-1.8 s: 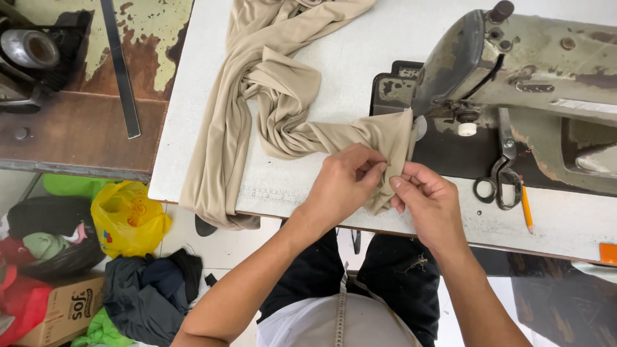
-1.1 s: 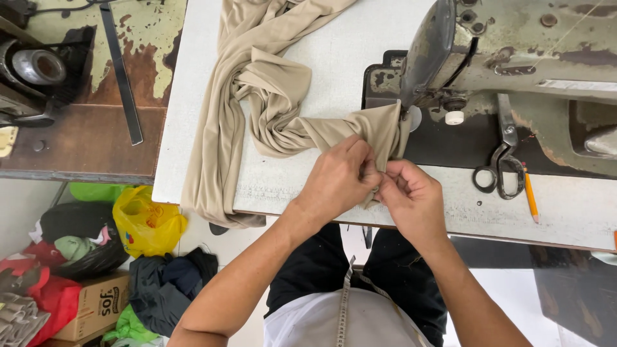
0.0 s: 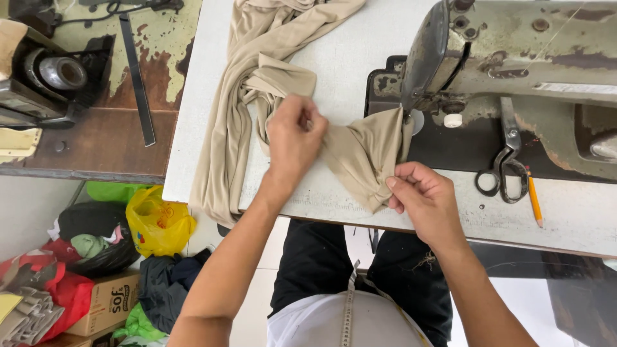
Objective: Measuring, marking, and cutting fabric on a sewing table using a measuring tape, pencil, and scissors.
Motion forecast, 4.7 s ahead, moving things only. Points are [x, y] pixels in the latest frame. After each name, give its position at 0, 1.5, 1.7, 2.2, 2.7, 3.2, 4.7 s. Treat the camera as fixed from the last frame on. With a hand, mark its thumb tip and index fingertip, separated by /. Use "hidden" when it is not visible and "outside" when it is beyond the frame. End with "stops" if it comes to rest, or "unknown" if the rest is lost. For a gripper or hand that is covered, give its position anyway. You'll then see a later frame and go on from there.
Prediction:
beige fabric garment: [272, 96] [278, 120] [279, 121] [279, 120] [278, 108] [279, 122] [275, 109]
left hand: [326, 120]/[323, 117] [380, 170]/[377, 166] [369, 164]/[365, 164] [375, 169]/[376, 163] [344, 140]/[348, 134] [378, 170]/[380, 167] [334, 137]/[331, 135]

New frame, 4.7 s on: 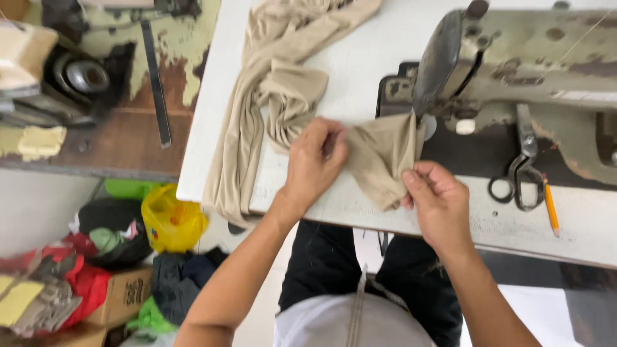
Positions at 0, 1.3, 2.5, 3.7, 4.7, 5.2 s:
beige fabric garment: [287, 112] [293, 126] [284, 132] [286, 132] [293, 129] [292, 126]
left hand: [345, 140]/[342, 139] [389, 180]/[389, 172] [384, 206]/[376, 198] [382, 200]/[376, 197] [425, 197]/[421, 184] [403, 184]/[410, 159]
right hand: [409, 179]/[404, 178] [400, 181]/[395, 171] [412, 174]/[398, 165] [405, 175]/[404, 170] [414, 199]/[416, 201] [414, 195]/[413, 191]

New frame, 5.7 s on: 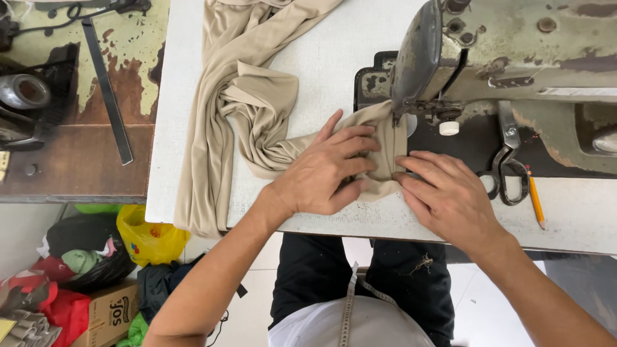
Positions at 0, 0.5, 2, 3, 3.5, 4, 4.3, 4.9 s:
beige fabric garment: [262, 133] [261, 127] [267, 120] [266, 109] [271, 120] [269, 124] [268, 120] [270, 114]
left hand: [365, 183]/[374, 171] [353, 184]/[353, 183] [385, 179]/[391, 149] [377, 162]/[377, 147] [400, 218]/[391, 216] [384, 186]/[377, 184] [387, 181]/[379, 181] [392, 165]/[383, 166]
right hand: [401, 182]/[398, 179] [399, 166]/[398, 163] [401, 194]/[397, 190] [403, 172]/[397, 164] [400, 214]/[402, 215] [392, 214]/[386, 195] [403, 211]/[394, 197] [400, 198]/[399, 181]

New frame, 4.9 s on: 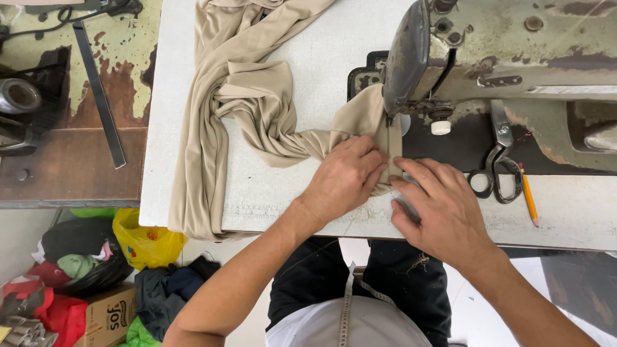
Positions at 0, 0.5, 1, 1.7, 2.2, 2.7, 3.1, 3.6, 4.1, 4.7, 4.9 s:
beige fabric garment: [262, 118] [261, 113] [259, 110] [261, 105] [261, 100] [262, 99] [245, 121] [228, 137] [226, 142] [225, 153] [225, 155]
large metal scissors: [501, 151] [501, 151] [501, 151] [501, 151] [501, 151] [501, 151] [499, 148] [477, 173] [356, 219] [372, 276] [368, 276]
left hand: [385, 166]/[376, 168] [384, 152]/[376, 153] [385, 141]/[377, 141] [385, 127]/[378, 128] [384, 120]/[377, 122] [378, 122]/[374, 121] [308, 159]/[306, 162] [300, 170]/[299, 171] [302, 178]/[300, 180] [316, 213]/[315, 211] [309, 211]/[310, 211]
right hand: [393, 199]/[392, 182] [392, 186]/[394, 170] [391, 177]/[392, 157] [389, 167]/[394, 144] unknown

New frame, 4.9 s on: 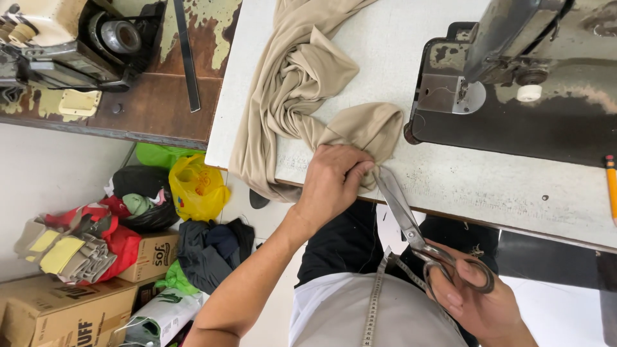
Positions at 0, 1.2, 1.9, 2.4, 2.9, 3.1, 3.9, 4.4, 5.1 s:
beige fabric garment: [302, 96] [299, 98] [296, 106] [307, 102] [313, 106] stops
large metal scissors: [416, 239] [426, 231] [449, 233] [474, 277] [464, 227] [460, 222] [450, 261] [452, 253] [443, 245]
left hand: [371, 163]/[371, 164] [358, 202]/[376, 202] [347, 182]/[335, 198] [371, 147]/[380, 137] [425, 188]/[406, 155] [404, 174]/[403, 172] [417, 198]/[406, 174] [400, 176]/[399, 176] [396, 178]/[393, 183]
right hand: [459, 263]/[420, 237] [449, 271]/[434, 231] [473, 256]/[445, 218] [512, 318]/[483, 274] [498, 258]/[473, 224] [493, 251]/[467, 219] [494, 289]/[455, 258] [495, 284]/[458, 253] [482, 279]/[447, 245]

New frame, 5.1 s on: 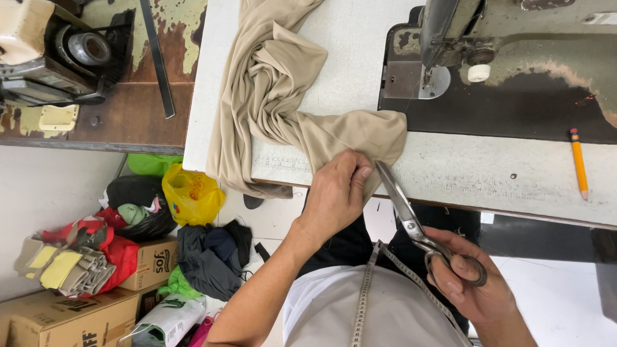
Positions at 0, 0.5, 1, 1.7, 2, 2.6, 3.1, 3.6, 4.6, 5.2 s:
large metal scissors: [415, 231] [421, 237] [417, 233] [418, 233] [418, 227] [420, 222] [411, 237] [409, 238] [432, 233] [513, 149]
left hand: [364, 168]/[362, 173] [375, 159]/[372, 160] [369, 161]/[367, 161] [366, 160]/[365, 162] [365, 162]/[366, 162] [365, 162]/[365, 162] [363, 161]/[363, 161] [364, 161]/[364, 160] [332, 181]/[338, 190] [370, 218]/[348, 203]
right hand: [455, 261]/[423, 231] [461, 264]/[430, 235] [447, 262]/[421, 228] [441, 265]/[423, 227] [440, 267]/[425, 225] [446, 265]/[431, 221] [451, 263]/[418, 234] [452, 262]/[416, 234] [476, 271]/[440, 234] [489, 187]/[504, 156]

